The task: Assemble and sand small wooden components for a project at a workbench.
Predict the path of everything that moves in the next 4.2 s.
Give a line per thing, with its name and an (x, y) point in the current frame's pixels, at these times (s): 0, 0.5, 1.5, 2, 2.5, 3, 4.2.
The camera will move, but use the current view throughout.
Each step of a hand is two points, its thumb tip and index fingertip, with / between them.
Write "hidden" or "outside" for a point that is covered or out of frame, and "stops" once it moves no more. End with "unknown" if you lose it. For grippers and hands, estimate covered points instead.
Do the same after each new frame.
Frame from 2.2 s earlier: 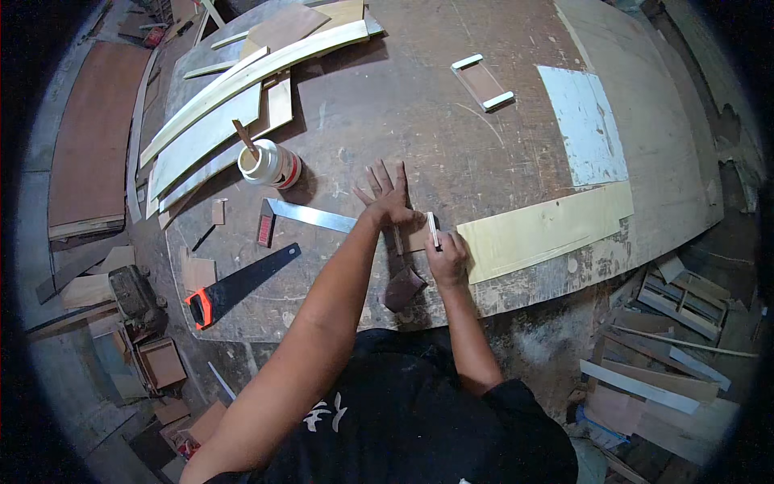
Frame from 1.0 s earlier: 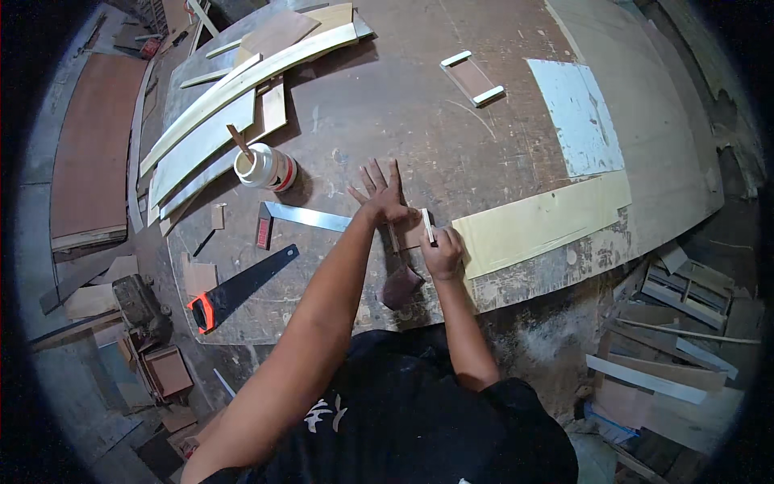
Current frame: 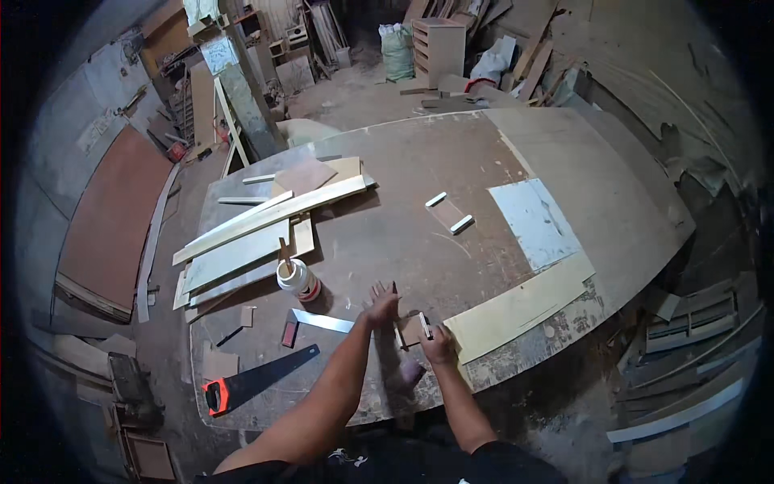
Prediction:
small U-shaped plywood assembly: (411, 329) (411, 324) (427, 326) (437, 342) (440, 345) stops
left hand: (400, 298)/(391, 283) (397, 316)/(383, 299) (434, 345)/(422, 308) (441, 366)/(434, 322) (444, 372)/(438, 328) (442, 373)/(439, 327) (439, 376)/(438, 335)
right hand: (422, 331)/(429, 332) (425, 336)/(443, 315) (472, 346)/(479, 340) (455, 361)/(458, 315) (454, 366)/(457, 322) (460, 371)/(459, 334) (464, 387)/(457, 351)

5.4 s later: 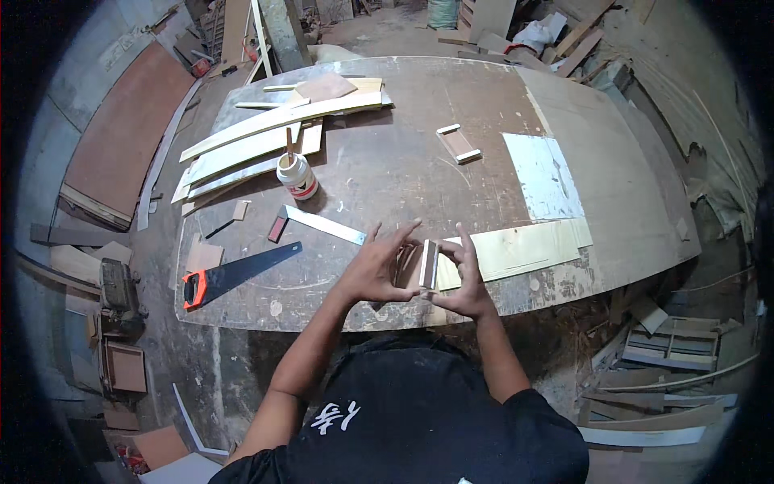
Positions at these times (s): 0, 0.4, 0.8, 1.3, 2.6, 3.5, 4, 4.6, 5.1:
small U-shaped plywood assembly: (421, 266) (418, 261) (431, 254) (416, 256) (400, 259) stops
left hand: (418, 295)/(419, 221) (407, 289)/(389, 204) (427, 290)/(412, 236) (417, 286)/(409, 229) (371, 264)/(406, 238) (378, 258)/(413, 238) (374, 259)/(410, 235) (382, 264)/(410, 236) (389, 267)/(409, 238)
right hand: (427, 297)/(458, 228) (430, 292)/(469, 224) (446, 283)/(478, 222) (478, 288)/(493, 228) (413, 308)/(386, 243) (409, 291)/(395, 238) (421, 273)/(410, 235) (421, 268)/(409, 237) (414, 281)/(403, 245)

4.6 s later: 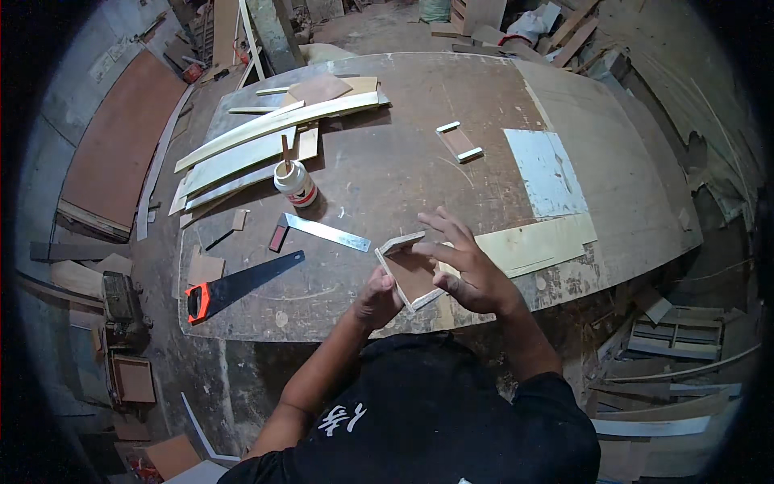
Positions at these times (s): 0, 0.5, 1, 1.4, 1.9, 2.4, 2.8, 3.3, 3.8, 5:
small U-shaped plywood assembly: (410, 272) (414, 270) (418, 278) (422, 285) (419, 300) (418, 306) (419, 304) (421, 306) (418, 307) (415, 290)
left hand: (391, 279)/(417, 246) (398, 282)/(416, 248) (413, 303)/(412, 246) (415, 311)/(422, 255) (412, 320)/(425, 267) (411, 320)/(424, 271) (409, 322)/(426, 274) (412, 321)/(427, 275) (413, 315)/(423, 274) (399, 299)/(423, 262)
right hand: (432, 285)/(417, 249) (425, 299)/(412, 259) (464, 293)/(449, 252) (444, 323)/(426, 268) (441, 315)/(426, 275) (438, 311)/(423, 278) (445, 283)/(433, 266) (442, 291)/(432, 272) (435, 302)/(421, 283) (444, 252)/(442, 245)

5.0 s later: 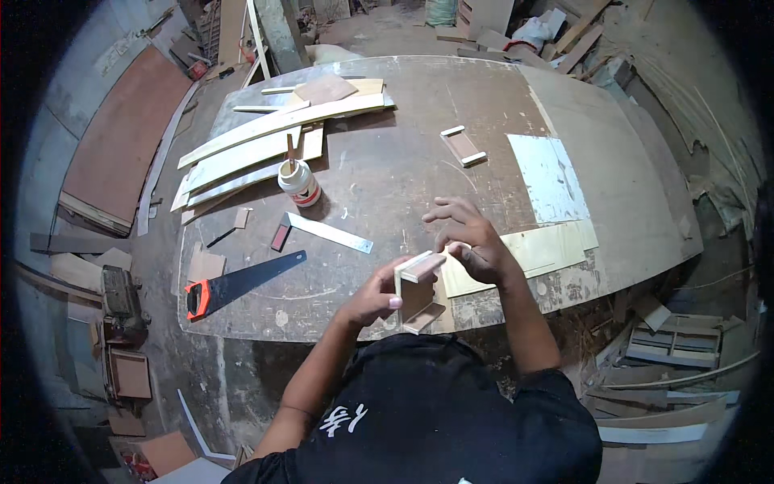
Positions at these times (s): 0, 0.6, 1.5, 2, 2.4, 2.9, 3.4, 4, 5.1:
small U-shaped plywood assembly: (417, 292) (412, 272) (424, 274) (426, 275) (426, 278) (430, 285) (434, 287) (430, 289) (427, 291)
left hand: (402, 300)/(425, 264) (385, 278)/(415, 252) (402, 277)/(427, 257) (406, 278)/(428, 260) (408, 284)/(425, 265) (413, 289)/(425, 274) (419, 290)/(431, 275) (422, 291)/(433, 273) (407, 289)/(432, 273)
right hand: (448, 254)/(445, 248) (467, 237)/(443, 248) (444, 273)/(446, 250) (442, 274)/(447, 251) (441, 278)/(445, 257) (441, 285)/(447, 265) (443, 296)/(449, 272) (440, 307)/(434, 272) (468, 298)/(441, 273)

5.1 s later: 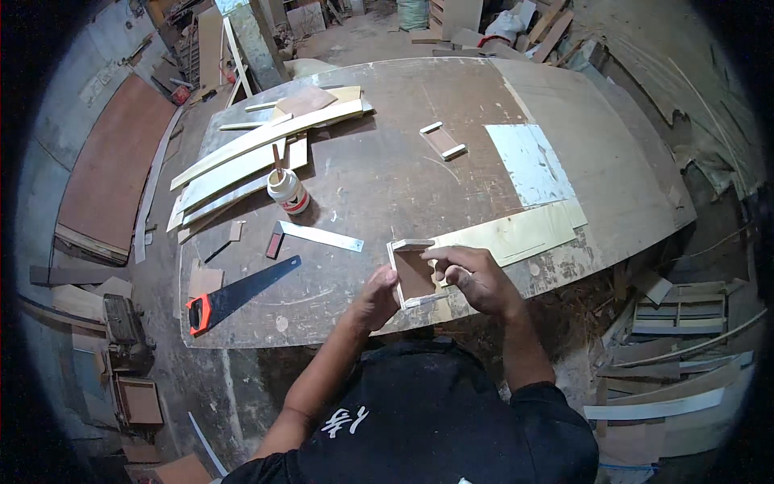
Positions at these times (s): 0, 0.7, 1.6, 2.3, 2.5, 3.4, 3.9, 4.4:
small U-shaped plywood assembly: (415, 273) (419, 280) (420, 286) (416, 285) (418, 283) (415, 288) (419, 291) (410, 293)
left hand: (395, 273)/(420, 259) (401, 283)/(421, 264) (411, 294)/(420, 266) (405, 290)/(416, 266) (408, 288)/(418, 266) (395, 289)/(420, 269) (399, 290)/(423, 271) (386, 298)/(421, 270)
right hand: (451, 272)/(427, 255) (438, 279)/(431, 258) (429, 288)/(433, 272) (427, 285)/(429, 265) (428, 286)/(429, 264) (438, 278)/(431, 260) (440, 285)/(434, 264) (464, 271)/(452, 260)

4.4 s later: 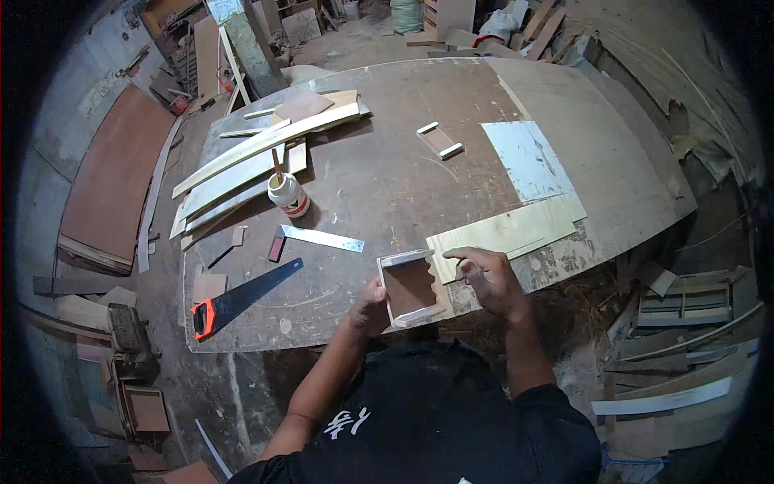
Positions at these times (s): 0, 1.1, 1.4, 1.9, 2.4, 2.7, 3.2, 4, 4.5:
small U-shaped plywood assembly: (410, 288) (419, 309) (419, 309) (419, 307) (418, 308) (416, 309) (416, 306) (414, 298) (417, 295)
left hand: (385, 293)/(420, 266) (402, 325)/(431, 283) (404, 324)/(430, 281) (410, 318)/(430, 281) (409, 316)/(429, 281) (410, 314)/(429, 280) (414, 308)/(427, 277) (401, 304)/(425, 272) (405, 302)/(429, 275)
right hand: (462, 264)/(451, 254) (465, 285)/(449, 273) (455, 286)/(450, 273) (446, 279)/(449, 268) (445, 280)/(445, 271) (445, 284)/(441, 274) (446, 281)/(438, 275) (454, 255)/(444, 263) (449, 253)/(447, 259)

